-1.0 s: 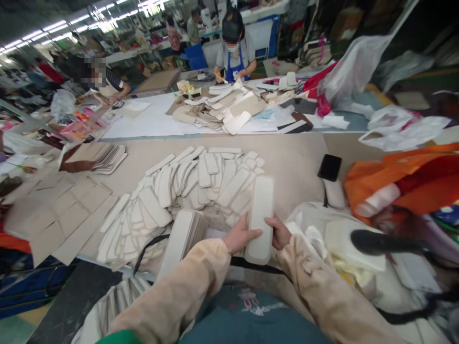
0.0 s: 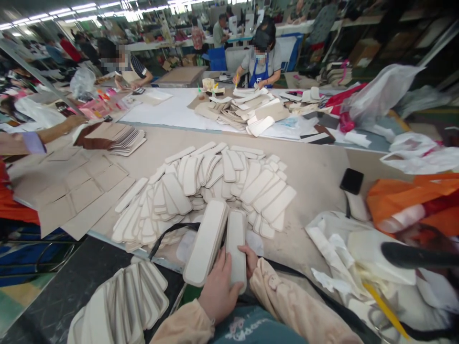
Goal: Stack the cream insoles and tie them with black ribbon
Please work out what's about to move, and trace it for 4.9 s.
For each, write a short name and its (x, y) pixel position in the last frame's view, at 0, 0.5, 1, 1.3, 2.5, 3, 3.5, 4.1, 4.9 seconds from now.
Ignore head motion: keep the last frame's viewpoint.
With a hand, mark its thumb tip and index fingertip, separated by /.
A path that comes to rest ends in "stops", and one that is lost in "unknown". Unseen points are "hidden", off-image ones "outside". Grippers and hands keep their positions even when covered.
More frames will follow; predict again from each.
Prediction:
left hand: (240, 286)/(231, 256) (183, 252)/(191, 241) (177, 259)/(178, 251) unknown
right hand: (241, 248)/(235, 236) (234, 248)/(235, 234) (240, 229)/(247, 220) (239, 211)/(242, 205) unknown

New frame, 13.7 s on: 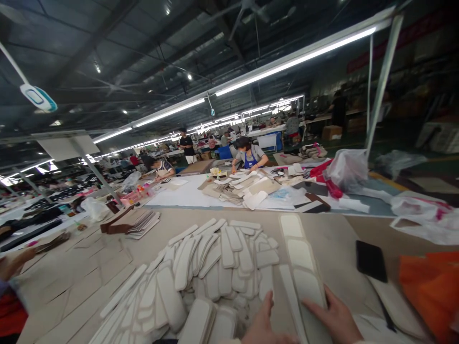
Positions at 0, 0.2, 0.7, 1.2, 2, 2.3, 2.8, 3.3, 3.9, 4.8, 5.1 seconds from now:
tall stack of cream insoles: (197, 323) (197, 323) (197, 323) (197, 323) (197, 323) (197, 323) (197, 323) (197, 323) (197, 323) outside outside
gathered bunch of cream insoles: (305, 282) (304, 277) (307, 309) outside outside outside outside outside outside outside outside
right hand: (306, 295)/(308, 282) (305, 304)/(304, 287) (313, 336)/(312, 306) outside/(319, 340) outside/(310, 341) outside outside outside outside outside outside

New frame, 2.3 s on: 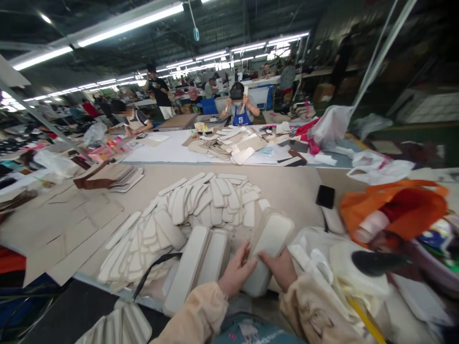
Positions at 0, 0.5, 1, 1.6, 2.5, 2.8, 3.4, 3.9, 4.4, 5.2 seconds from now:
gathered bunch of cream insoles: (267, 251) (269, 251) (278, 258) (231, 287) (212, 275) (212, 274) (207, 277) stops
single cream insole: (265, 205) (265, 205) (265, 205) (265, 205) (265, 205) (265, 205) (265, 205) (266, 216) (259, 243) (201, 273)
left hand: (256, 261)/(250, 241) (269, 272)/(263, 246) (274, 276)/(274, 253) (222, 285)/(218, 259) (182, 277)/(181, 259) (181, 277)/(180, 259) (187, 286)/(191, 263) (186, 286)/(190, 262) (185, 288)/(187, 263) (183, 291)/(186, 263)
right hand: (261, 251)/(268, 241) (263, 265)/(269, 247) (276, 273)/(280, 258) (227, 271)/(227, 255) (211, 261)/(224, 252) (209, 261)/(223, 252) (213, 265)/(219, 247) (267, 230)/(275, 226) (251, 243)/(254, 247) (198, 300)/(207, 318)

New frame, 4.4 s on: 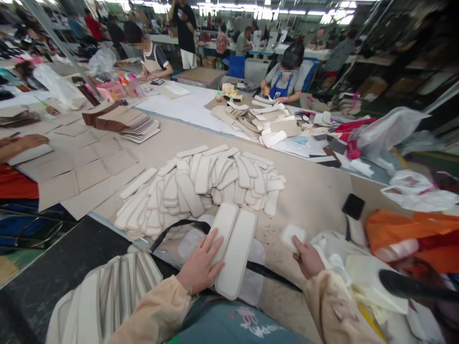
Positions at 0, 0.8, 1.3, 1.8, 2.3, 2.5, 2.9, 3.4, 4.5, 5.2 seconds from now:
single cream insole: (293, 237) (236, 251) (236, 251) (236, 251) (236, 251) (236, 251) (236, 251) hidden hidden hidden
black ribbon: (260, 269) (260, 269) (260, 269) (260, 269) (257, 270) (259, 269) (259, 260) (238, 220) (243, 217) (219, 221)
left hand: (221, 262)/(224, 238) (220, 265)/(221, 238) (221, 266)/(227, 243) (218, 267)/(223, 241) (174, 233)/(177, 224) (173, 224)/(174, 225) (184, 215)/(187, 214) (211, 233)/(213, 230) (207, 223)/(212, 228) (201, 220)/(215, 211)
right hand: (292, 237)/(290, 240) (236, 278)/(244, 296) (229, 261)/(233, 237) (246, 257)/(248, 236) (298, 302)/(299, 298) (306, 292)/(306, 298) (329, 261)/(318, 251) (226, 204)/(225, 211) (238, 204)/(239, 211) (204, 222)/(202, 229)

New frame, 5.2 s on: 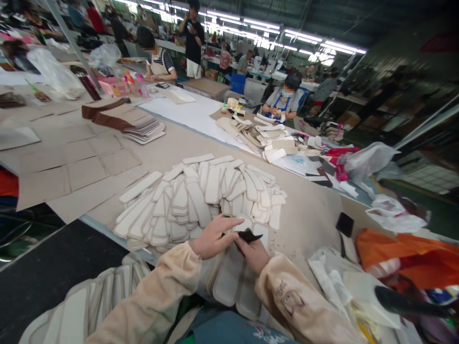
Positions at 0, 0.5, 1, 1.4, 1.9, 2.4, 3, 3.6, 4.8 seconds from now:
tall stack of cream insoles: (228, 272) (228, 272) (228, 272) (228, 272) (228, 272) (239, 259) (253, 267) (278, 273) (283, 284)
gathered bunch of cream insoles: (249, 285) (249, 285) (249, 285) (249, 285) (249, 285) (254, 270) (267, 278) (304, 290) (304, 297)
black ribbon: (248, 236) (236, 254) (241, 246) (238, 248) (243, 250) (255, 256) (259, 258) (295, 263) (272, 250)
left hand: (237, 235)/(246, 225) (235, 250)/(245, 247) (222, 234)/(224, 239) (212, 232)/(214, 230) (219, 222)/(221, 220) unknown
right hand: (235, 236)/(229, 243) (238, 252)/(232, 245) (256, 252)/(257, 254) (266, 265)/(264, 268) (272, 251)/(269, 270) (277, 259)/(278, 280) (295, 259)/(299, 283) (356, 277)/(363, 309) (287, 256)/(271, 242)

